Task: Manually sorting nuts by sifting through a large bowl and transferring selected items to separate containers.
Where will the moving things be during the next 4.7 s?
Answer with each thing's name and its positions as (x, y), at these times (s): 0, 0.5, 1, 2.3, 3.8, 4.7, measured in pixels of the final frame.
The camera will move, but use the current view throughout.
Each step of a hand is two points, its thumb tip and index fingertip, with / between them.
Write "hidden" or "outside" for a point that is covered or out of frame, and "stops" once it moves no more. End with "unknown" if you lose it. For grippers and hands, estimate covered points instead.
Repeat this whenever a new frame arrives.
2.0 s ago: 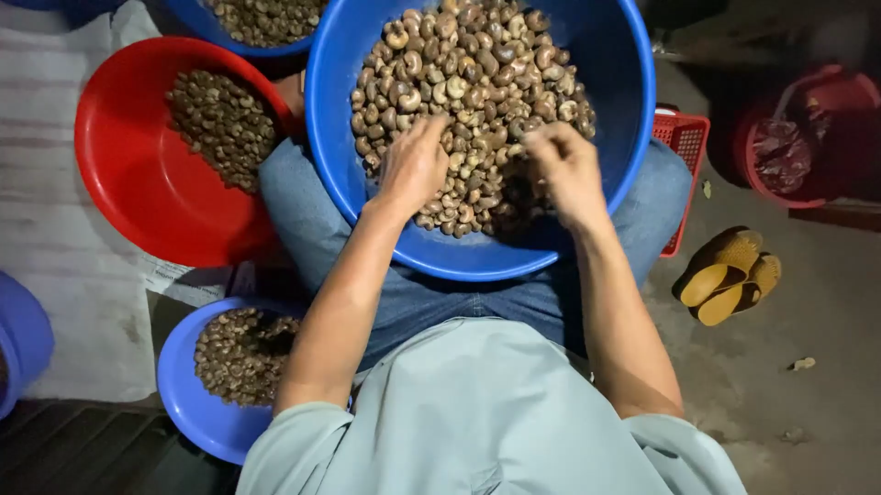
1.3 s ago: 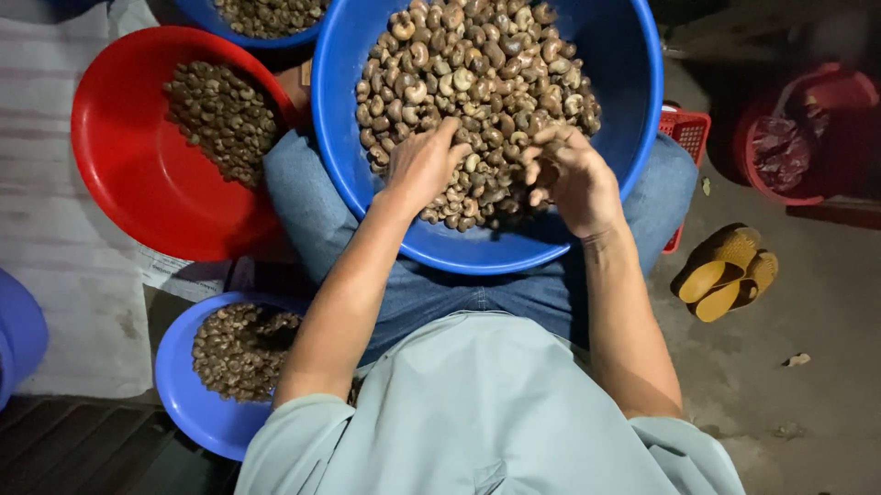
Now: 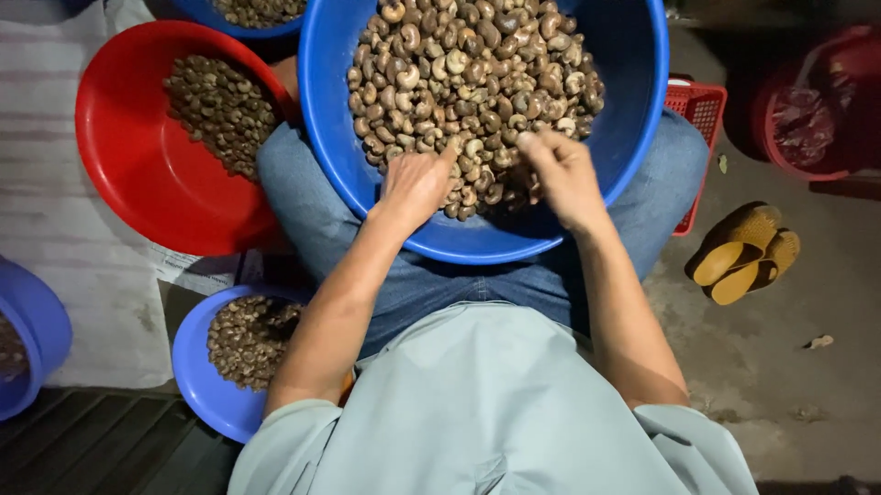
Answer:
handful of cashew nuts: hidden hidden hidden (515, 160) (700, 208) hidden
left hand: (453, 179)/(448, 161) (389, 107)/(423, 104) (438, 147)/(424, 109) (432, 169)/(422, 149) (437, 184)/(439, 169) (456, 155)/(473, 126)
right hand: (527, 138)/(526, 165) (475, 167)/(481, 156) (494, 167)/(506, 142) (520, 113)/(504, 119) (717, 195)/(713, 197) (682, 138)/(690, 108)

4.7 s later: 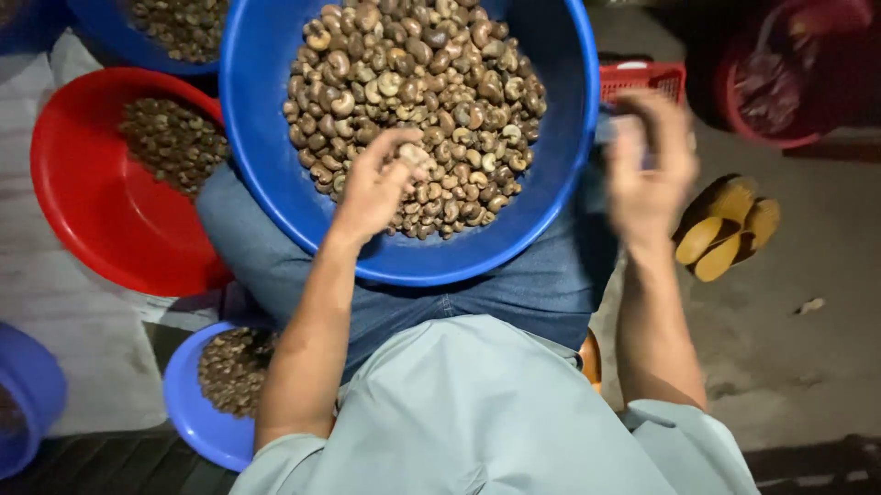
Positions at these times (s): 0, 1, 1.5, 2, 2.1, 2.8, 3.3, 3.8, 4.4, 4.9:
handful of cashew nuts: hidden (488, 114) hidden hidden hidden hidden (451, 119) (465, 118) (484, 116) (477, 116)
left hand: (410, 164)/(423, 132) (415, 140)/(416, 122) (414, 139)/(402, 129) (384, 137)/(384, 128) (389, 141)/(385, 142) (396, 143)/(385, 143) (379, 108)/(371, 97) (305, 82)/(327, 100) (396, 112)/(382, 89) (353, 94)/(370, 87)
right hand: (622, 125)/(624, 94) (516, 107)/(490, 85) (430, 114)/(441, 104) (427, 114)/(445, 105) (435, 90)/(442, 96) (427, 124)/(429, 109) (451, 72)/(437, 84) (374, 90)/(377, 57) (493, 74)/(454, 58) (424, 113)/(427, 97)

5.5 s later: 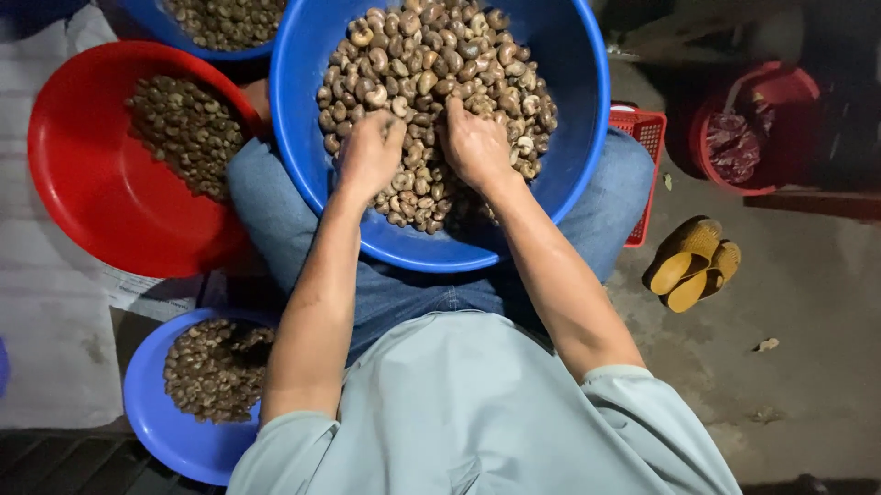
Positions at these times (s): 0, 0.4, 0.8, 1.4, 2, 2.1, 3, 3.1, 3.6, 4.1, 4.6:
handful of cashew nuts: (500, 126) (496, 126) hidden hidden (433, 184) (435, 186) (654, 144) (688, 161) (632, 211) hidden hidden
left hand: (407, 127)/(408, 132) (419, 148)/(405, 146) (417, 149)/(405, 145) (407, 153)/(397, 133) (439, 133)/(437, 113) (446, 144)/(446, 122) (442, 148)/(448, 142) (450, 164)/(447, 156) (439, 180)/(436, 169) (438, 167)/(443, 151) (425, 154)/(423, 159)
right hand: (441, 134)/(454, 120) (505, 87)/(490, 79) (472, 102)/(473, 124) (437, 158)/(444, 146) (445, 130)/(428, 126) (446, 134)/(431, 128) (704, 121)/(676, 107) (742, 147)/(723, 132) (653, 199)/(640, 200) (657, 187)/(654, 194) (491, 204)/(476, 183)

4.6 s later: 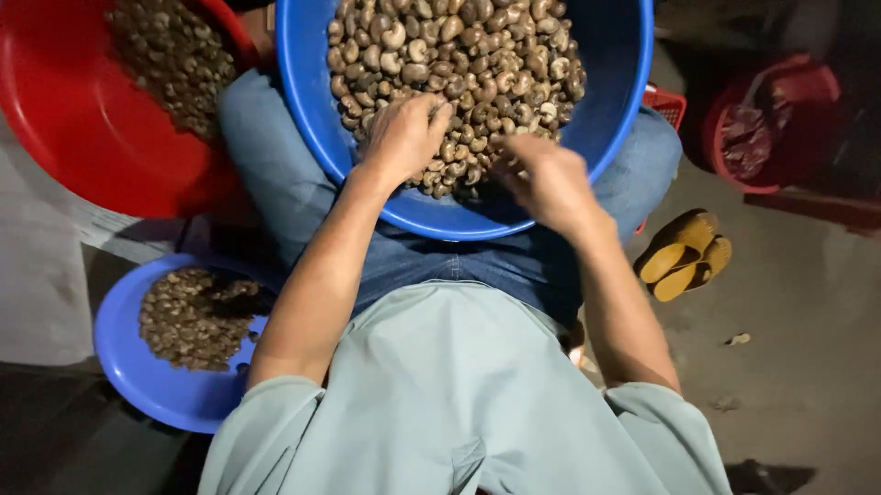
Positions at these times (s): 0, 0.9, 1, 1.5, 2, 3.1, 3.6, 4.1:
left hand: (443, 112)/(440, 117) (411, 153)/(427, 121) (414, 138)/(411, 103) (424, 116)/(422, 97) (466, 124)/(462, 124) (471, 141)/(462, 129) (466, 82)/(474, 95) (486, 115)/(472, 94)
right hand: (510, 174)/(497, 149) (447, 181)/(446, 164) (438, 183)/(446, 166) (448, 171)/(453, 166) (510, 142)/(521, 142) (516, 111)/(523, 140) (486, 149)/(503, 140) (601, 74)/(584, 106)

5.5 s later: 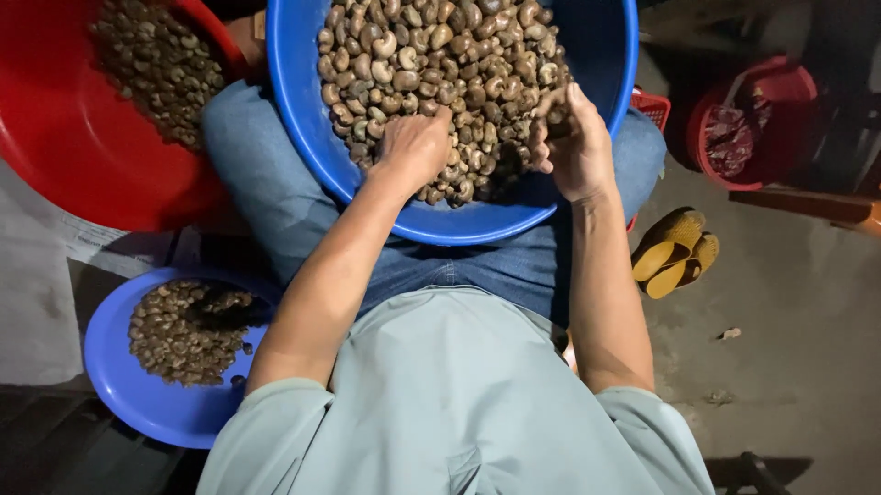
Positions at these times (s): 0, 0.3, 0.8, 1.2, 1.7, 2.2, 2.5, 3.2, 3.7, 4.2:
handful of cashew nuts: (555, 124) (554, 130) (554, 140) (553, 147) (545, 137) (497, 150) (509, 151) (708, 171) (627, 212) hidden
left hand: (432, 138)/(436, 119) (446, 142)/(440, 102) (448, 77)/(457, 85) (458, 131)/(445, 129) (453, 142)/(447, 140) (487, 117)/(486, 113) (525, 159)/(531, 123) (488, 134)/(494, 130) (516, 173)/(515, 173) (534, 178)/(530, 163)
right hand: (576, 86)/(545, 108) (503, 123)/(505, 141) (475, 156)/(480, 143) (566, 120)/(547, 111) (561, 91)/(535, 115) (537, 108)/(490, 126) (534, 116)/(504, 122) (752, 159)/(732, 145) (644, 205)/(631, 201) (656, 167)/(647, 175)

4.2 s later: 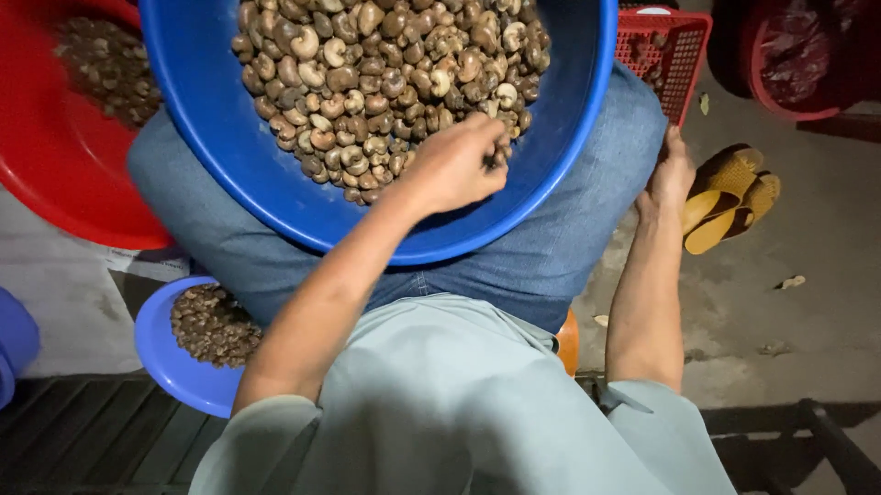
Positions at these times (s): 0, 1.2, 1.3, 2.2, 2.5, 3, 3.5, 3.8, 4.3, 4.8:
handful of cashew nuts: hidden hidden hidden (507, 112) hidden hidden hidden hidden hidden (476, 130)
left hand: (501, 169)/(495, 152) (402, 142)/(419, 138) (378, 112)/(396, 114) (408, 74)/(407, 66) (335, 64)/(361, 85) (411, 135)/(428, 114) (419, 127)/(435, 113) (409, 116)/(412, 105) (353, 121)/(357, 129) (408, 181)/(408, 167)
right hand: (674, 122)/(668, 129) (483, 116)/(491, 100) (484, 115)/(489, 99) (512, 61)/(510, 78) (448, 145)/(465, 121) (462, 118)/(475, 114) (461, 134)/(464, 129) (460, 128)/(469, 119) (431, 169)/(435, 157) (490, 114)/(458, 93)

